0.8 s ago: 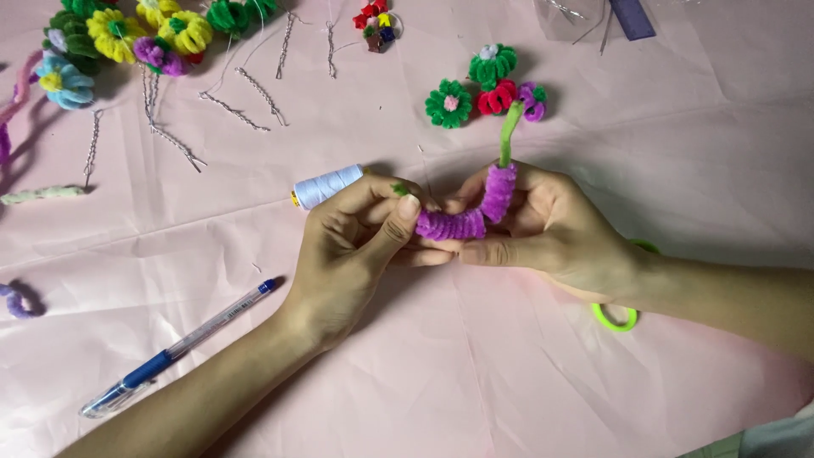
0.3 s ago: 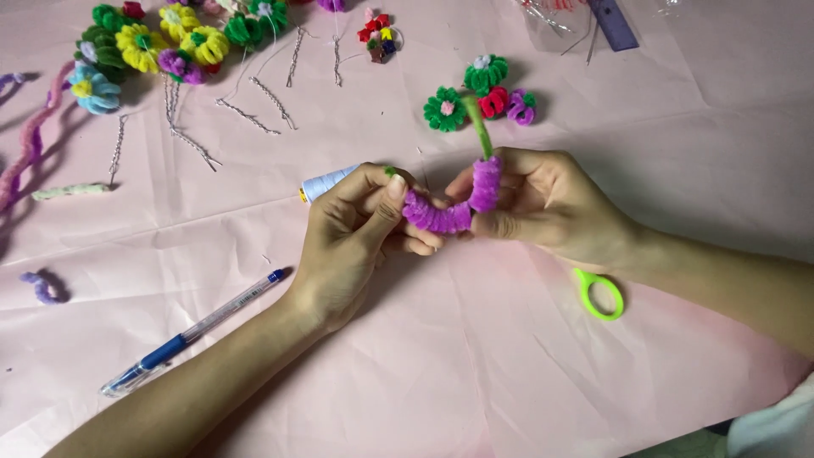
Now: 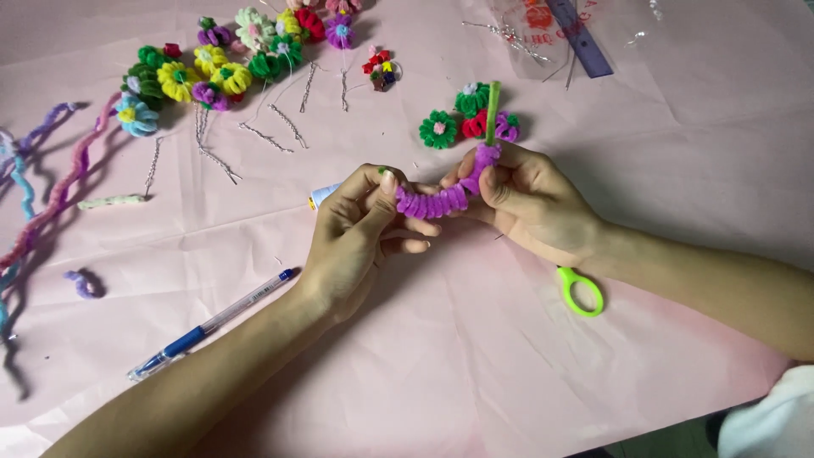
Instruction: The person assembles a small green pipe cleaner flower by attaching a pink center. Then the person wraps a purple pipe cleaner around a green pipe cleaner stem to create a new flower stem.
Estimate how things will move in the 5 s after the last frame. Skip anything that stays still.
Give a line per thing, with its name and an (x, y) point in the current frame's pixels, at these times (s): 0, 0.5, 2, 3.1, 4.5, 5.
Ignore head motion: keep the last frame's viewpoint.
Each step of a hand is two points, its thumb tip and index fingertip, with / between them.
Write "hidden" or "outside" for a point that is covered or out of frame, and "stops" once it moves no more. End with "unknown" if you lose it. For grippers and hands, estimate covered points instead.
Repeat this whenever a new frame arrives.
purple pipe cleaner coil on green stem: (450, 200) (442, 197) (419, 178) (434, 192) (444, 181) (453, 193)
left hand: (396, 183)/(403, 197) (391, 162)/(409, 175) (440, 184)/(429, 170) (449, 199)/(450, 199) (444, 193)/(440, 165) (449, 202)/(442, 187)
right hand: (482, 176)/(465, 180) (494, 142)/(452, 136) (472, 172)/(465, 158) (492, 181)/(466, 126) (456, 189)/(455, 161) (454, 207)/(453, 179)

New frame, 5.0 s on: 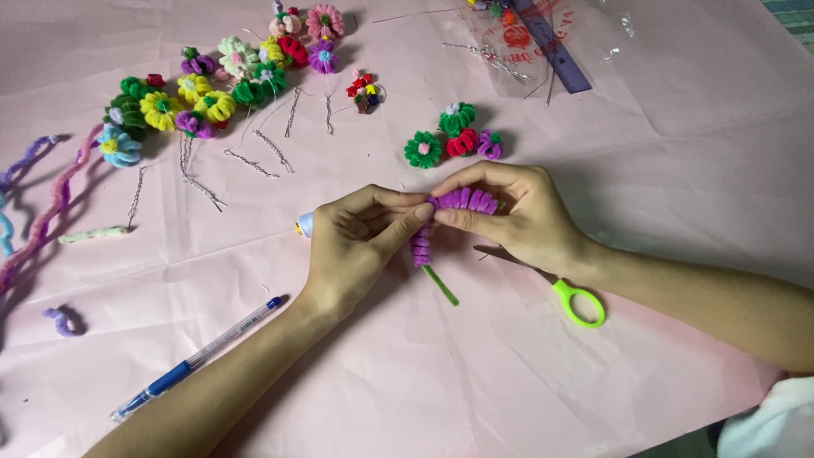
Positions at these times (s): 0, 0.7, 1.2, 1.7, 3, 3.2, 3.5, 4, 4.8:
purple pipe cleaner coil on green stem: (438, 204) (418, 192) (408, 188) (407, 189) (408, 173) (407, 174) (401, 175) (406, 182) (411, 187)
left hand: (433, 212)/(427, 198) (435, 207)/(423, 171) (420, 195)/(413, 175) (420, 193)/(411, 177) (406, 198)/(388, 161) (402, 196)/(388, 179) (401, 189)/(384, 178) (406, 198)/(389, 183) (408, 203)/(402, 192)
right hand: (439, 217)/(437, 189) (448, 199)/(448, 162) (475, 169)/(459, 175) (469, 175)/(461, 190) (489, 153)/(487, 166) (486, 152)/(485, 166) (483, 158)/(472, 169) (489, 151)/(480, 162) (489, 149)/(479, 161)

